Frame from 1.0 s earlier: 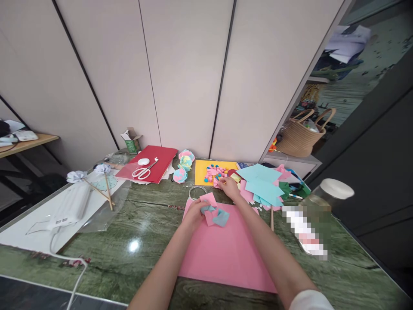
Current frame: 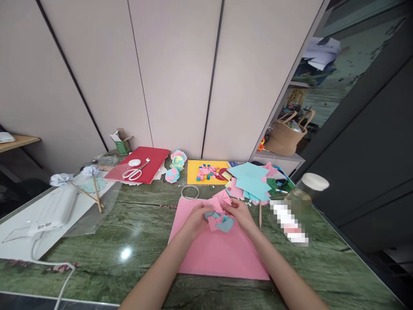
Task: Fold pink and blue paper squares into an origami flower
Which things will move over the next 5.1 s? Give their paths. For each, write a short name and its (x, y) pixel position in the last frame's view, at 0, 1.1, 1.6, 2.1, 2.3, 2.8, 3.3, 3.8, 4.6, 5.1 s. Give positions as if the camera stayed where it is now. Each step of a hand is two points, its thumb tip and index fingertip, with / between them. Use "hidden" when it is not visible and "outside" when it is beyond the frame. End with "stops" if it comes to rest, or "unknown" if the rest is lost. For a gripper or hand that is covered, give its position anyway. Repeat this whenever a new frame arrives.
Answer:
pink and blue origami flower: (217, 218) (220, 223) (223, 223) (226, 227) (230, 229) (232, 232) (231, 230) (222, 240) (229, 241) (229, 240)
folded pink paper petal: (223, 200) (225, 206) (226, 208) (233, 204) (235, 203) (244, 207) (239, 206) (231, 206) stops
left hand: (215, 209)/(216, 207) (217, 212)/(218, 209) (218, 213)/(219, 211) (225, 217)/(224, 213) (228, 219)/(224, 208) (226, 219)/(233, 219) (221, 220)/(228, 221) (223, 218)/(227, 219) (231, 234)/(238, 230) (230, 232)/(235, 232)
right hand: (224, 204)/(224, 207) (233, 215)/(226, 204) (236, 210)/(229, 209) (237, 207)/(238, 211) (240, 207)/(242, 210) (249, 204)/(248, 206) (243, 206)/(242, 207) (238, 206)/(237, 208) stops

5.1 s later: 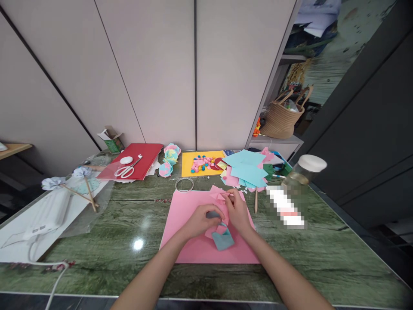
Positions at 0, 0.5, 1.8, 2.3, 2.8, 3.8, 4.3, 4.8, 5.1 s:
pink and blue origami flower: (219, 229) (214, 212) (213, 214) (214, 214) stops
left hand: (219, 221)/(225, 220) (209, 204)/(212, 203) (209, 204)/(211, 202) (212, 204)/(213, 202) (213, 206)/(215, 204) stops
right hand: (226, 195)/(227, 198) (227, 194)/(228, 197) (225, 196)/(228, 194) (223, 200)/(219, 199) (223, 200)/(219, 199) (224, 199)/(219, 199) (224, 198)/(226, 184) (224, 199)/(226, 188) (224, 199)/(227, 189)

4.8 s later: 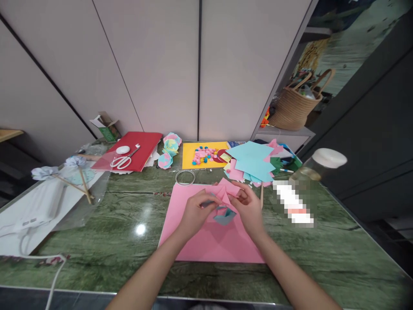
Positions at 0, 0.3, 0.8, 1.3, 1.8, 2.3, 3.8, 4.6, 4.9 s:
left hand: (217, 204)/(222, 204) (217, 205)/(222, 205) (216, 204)/(221, 203) (219, 204)/(221, 196) (219, 203)/(221, 194) (218, 201)/(221, 199) (214, 198)/(212, 185) (212, 196)/(208, 197) (211, 197)/(211, 191)
right hand: (230, 196)/(232, 184) (230, 196)/(233, 185) (228, 195)/(232, 199) (228, 195)/(232, 200) (229, 195)/(231, 199) (228, 196)/(228, 201) (224, 196)/(230, 204) (225, 197)/(232, 204) (226, 196)/(233, 204)

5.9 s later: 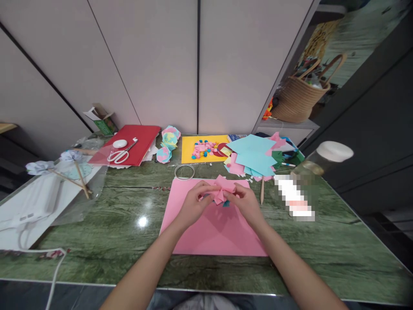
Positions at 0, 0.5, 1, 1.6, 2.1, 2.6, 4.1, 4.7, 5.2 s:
pink and blue origami flower: (218, 198) (218, 200) (216, 201) (218, 203) (217, 205) stops
right hand: (225, 192)/(229, 198) (223, 194)/(233, 202) (223, 195)/(230, 203) (221, 195)/(226, 202) (220, 194)/(228, 202) (220, 194)/(228, 202) (218, 196)/(219, 200) (219, 196)/(217, 200) (219, 196)/(220, 201)

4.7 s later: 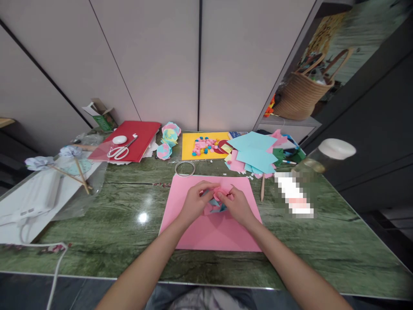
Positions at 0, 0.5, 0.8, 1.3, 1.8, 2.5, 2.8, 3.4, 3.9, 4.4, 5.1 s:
folded pink paper petal: (223, 189) (221, 188) (222, 189) (221, 186) (220, 183) (219, 184) (222, 186) (224, 187) (228, 196) (219, 184) (215, 183)
left hand: (214, 192)/(220, 185) (213, 191)/(218, 183) (214, 192)/(220, 184) (212, 191)/(219, 182) (213, 190)/(217, 179) (218, 194)/(218, 192) (220, 199)/(220, 198) (221, 200)/(221, 196) (221, 203)/(222, 200) (216, 192)/(215, 189) (215, 190)/(212, 187)
right hand: (220, 193)/(217, 197) (220, 193)/(220, 198) (220, 193)/(221, 198) (221, 192)/(221, 197) (221, 190)/(228, 198) (222, 192)/(220, 192) (221, 193)/(219, 194) (222, 194)/(221, 191) (222, 199)/(224, 197) (225, 192)/(226, 196) (222, 191)/(222, 195)

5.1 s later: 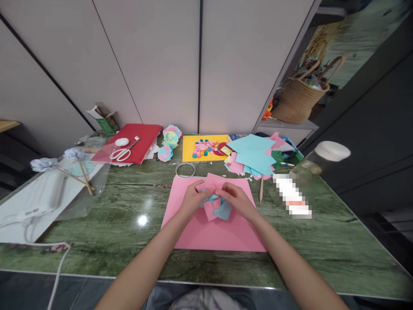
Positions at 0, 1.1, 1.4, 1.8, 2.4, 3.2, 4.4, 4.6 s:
folded pink paper petal: (215, 183) (208, 182) (208, 182) (212, 189) (213, 193) stops
left hand: (215, 191)/(212, 188) (210, 188)/(204, 180) (210, 187)/(209, 188) (216, 192)/(214, 193) (214, 190)/(206, 196) (213, 188)/(205, 196) stops
right hand: (221, 191)/(221, 195) (218, 199)/(219, 198) (219, 199)/(219, 198) (221, 192)/(224, 197) (219, 194)/(224, 200) stops

